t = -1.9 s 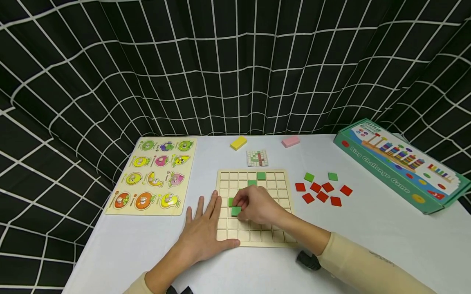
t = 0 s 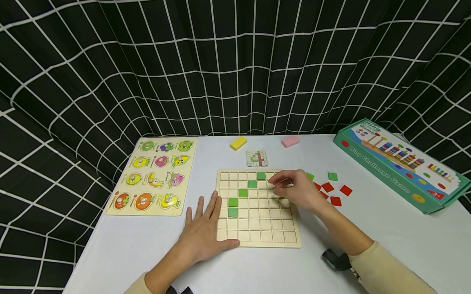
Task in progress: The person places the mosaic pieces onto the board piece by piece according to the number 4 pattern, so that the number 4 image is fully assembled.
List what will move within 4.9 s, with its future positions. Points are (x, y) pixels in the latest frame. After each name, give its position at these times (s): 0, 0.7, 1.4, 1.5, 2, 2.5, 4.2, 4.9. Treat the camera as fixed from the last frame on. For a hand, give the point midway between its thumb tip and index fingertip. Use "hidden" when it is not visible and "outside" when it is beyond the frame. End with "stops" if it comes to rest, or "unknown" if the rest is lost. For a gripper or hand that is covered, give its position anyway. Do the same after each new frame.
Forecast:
light green square tile: (311, 176) (311, 176) (309, 177) (308, 176) (307, 176) (296, 180) (245, 211) (243, 211)
right hand: (277, 187) (326, 172) (314, 174) (312, 176) (311, 176) (300, 179) (250, 213) (247, 214)

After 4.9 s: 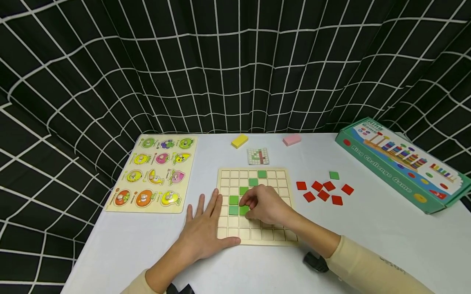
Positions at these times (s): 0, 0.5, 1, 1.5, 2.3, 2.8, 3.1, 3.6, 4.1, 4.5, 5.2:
green square tile: (334, 175) (334, 175) (334, 175) (334, 175) (335, 175) (334, 175) (333, 175) (324, 176) (309, 182) (294, 192) (273, 205)
right hand: (248, 213) (253, 207) (281, 188) (313, 171) (338, 173) (337, 175) (337, 174) (327, 175) (312, 182) (297, 193) (277, 207)

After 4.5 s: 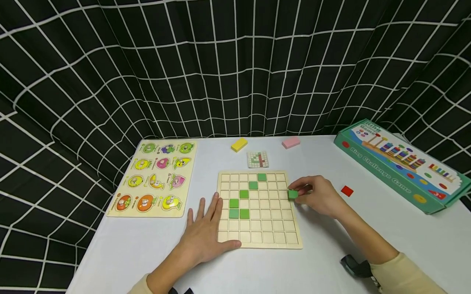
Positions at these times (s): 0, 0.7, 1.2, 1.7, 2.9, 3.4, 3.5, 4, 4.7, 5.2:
green square tile: (293, 194) (272, 207) (260, 212) (256, 213) stops
red square tile: (301, 188) (301, 188) (301, 188) (301, 188) (301, 188) (301, 188) (301, 188) (300, 186) (299, 185) (289, 184)
right hand: (296, 195) (277, 209) (265, 214) (261, 216) (267, 206) (295, 188) (300, 187) (306, 187) (303, 185) (294, 185)

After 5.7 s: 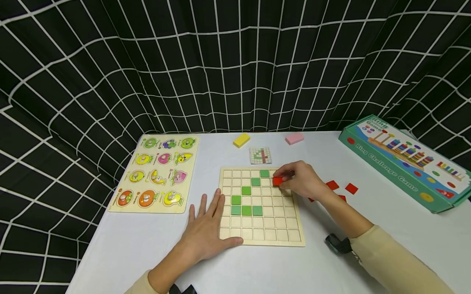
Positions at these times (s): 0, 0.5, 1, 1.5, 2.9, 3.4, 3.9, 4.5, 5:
red square tile: (277, 181) (268, 181) stops
red square tile: (311, 200) (311, 200) (311, 200) (311, 200) (311, 200) (312, 196) (310, 192) (300, 188) (285, 189)
right hand: (283, 182) (273, 181) (270, 182) (271, 182) (314, 193) (315, 195) (315, 192) (304, 188) (289, 190)

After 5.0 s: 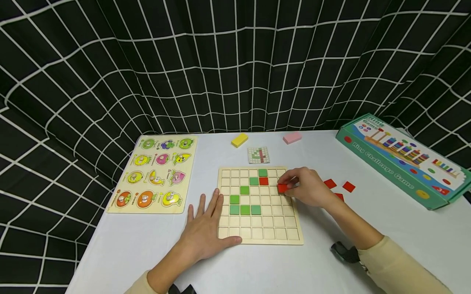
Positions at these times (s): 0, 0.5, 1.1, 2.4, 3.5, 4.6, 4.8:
red square tile: (283, 188) (271, 189) (265, 190) stops
right hand: (287, 189) (276, 190) (269, 190) (281, 187) (318, 180) stops

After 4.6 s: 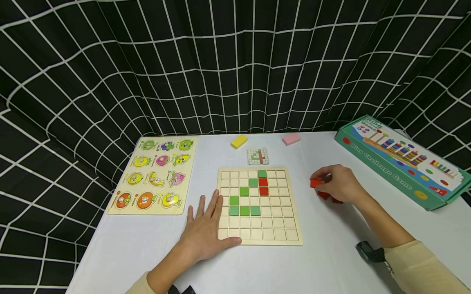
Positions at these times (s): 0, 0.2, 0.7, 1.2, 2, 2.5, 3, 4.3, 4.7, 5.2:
red square tile: (315, 183) (312, 183) (298, 185) (286, 190) (270, 197) (266, 199) stops
right hand: (318, 183) (315, 183) (302, 186) (290, 191) (274, 196) (271, 200) (271, 201) (308, 185) (325, 180) (333, 185)

